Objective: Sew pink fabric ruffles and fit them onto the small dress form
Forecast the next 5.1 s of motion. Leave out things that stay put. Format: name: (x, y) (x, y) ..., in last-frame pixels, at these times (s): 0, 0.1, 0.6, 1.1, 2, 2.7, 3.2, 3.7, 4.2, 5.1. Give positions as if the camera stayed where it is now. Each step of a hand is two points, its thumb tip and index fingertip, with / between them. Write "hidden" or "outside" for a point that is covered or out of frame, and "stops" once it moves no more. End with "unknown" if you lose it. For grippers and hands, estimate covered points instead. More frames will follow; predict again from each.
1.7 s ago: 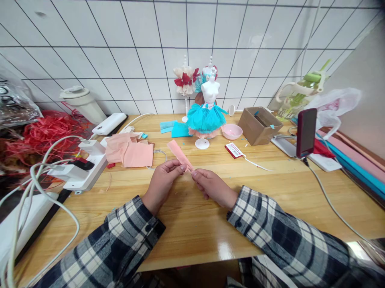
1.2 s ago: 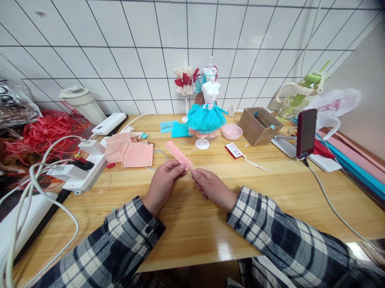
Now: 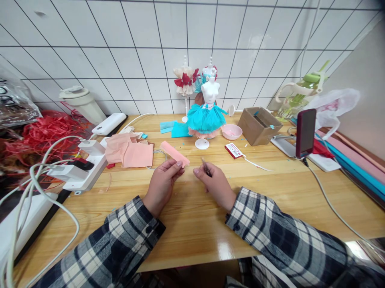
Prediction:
pink fabric strip: (174, 154) (178, 155) (183, 163) (174, 161) stops
metal tweezers: (206, 167) (211, 162) (207, 165) (199, 164) (194, 169) (193, 169) (193, 169) (193, 170) stops
left hand: (184, 164)/(182, 163) (186, 166)/(184, 166) (190, 169)/(192, 164) (187, 165)/(186, 165) (189, 168)/(189, 166) (188, 167)/(188, 166) (185, 166)/(185, 165) (187, 169)/(187, 167) (188, 169)/(188, 167) (185, 166)/(185, 165)
right hand: (195, 169)/(200, 175) (198, 166)/(200, 168) (197, 170)/(198, 174) (202, 163)/(199, 177) (194, 168)/(199, 183) (193, 170)/(200, 183) (193, 169)/(196, 183) (192, 170)/(196, 185) (192, 170)/(199, 186) (191, 172)/(200, 186)

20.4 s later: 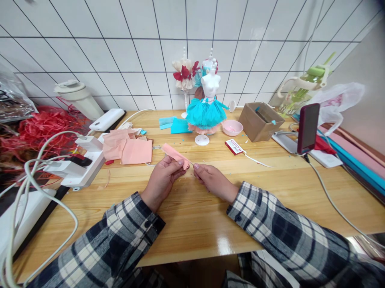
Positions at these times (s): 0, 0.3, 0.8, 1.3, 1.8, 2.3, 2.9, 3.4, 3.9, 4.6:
pink fabric strip: (176, 155) (176, 155) (176, 154) (177, 153) (178, 154) (176, 154) (180, 159) (184, 161) (186, 164) (179, 159)
metal tweezers: (193, 165) (193, 165) (192, 166) (191, 166) (190, 167) (195, 163) (203, 164) (204, 165) (203, 170) (203, 165)
left hand: (184, 161)/(183, 161) (185, 161)/(183, 161) (184, 161)/(182, 160) (183, 161)/(181, 159) (184, 162)/(182, 160) (182, 161)/(181, 160) (190, 166)/(187, 164) (191, 168)/(189, 163) (193, 175)/(189, 150) (189, 166)/(188, 167)
right hand: (194, 163)/(199, 178) (194, 164)/(200, 179) (193, 165)/(200, 179) (192, 166)/(198, 180) (192, 166)/(199, 182) (195, 162)/(199, 176) (195, 169)/(196, 173) (194, 171)/(196, 174) (198, 179)/(193, 178) (192, 172)/(192, 174)

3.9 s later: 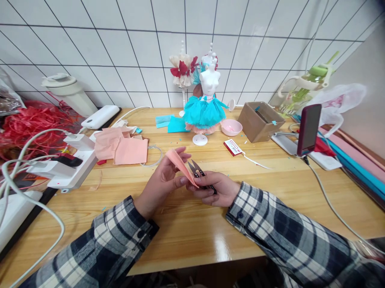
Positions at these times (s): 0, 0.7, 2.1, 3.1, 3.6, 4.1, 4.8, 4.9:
pink fabric strip: (182, 166) (175, 161) (171, 156) (171, 156) (168, 154) (173, 156) stops
metal tweezers: (200, 173) (200, 168) (190, 170) (189, 170) (189, 170) (195, 176) stops
left hand: (189, 178)/(185, 152) (186, 168)/(185, 169) (183, 164)/(180, 163) (184, 165)/(181, 164) (180, 162)/(178, 160) (184, 165)/(182, 163) stops
right hand: (194, 183)/(189, 182) (189, 175)/(188, 176) (193, 168)/(192, 181) (190, 171)/(196, 183) stops

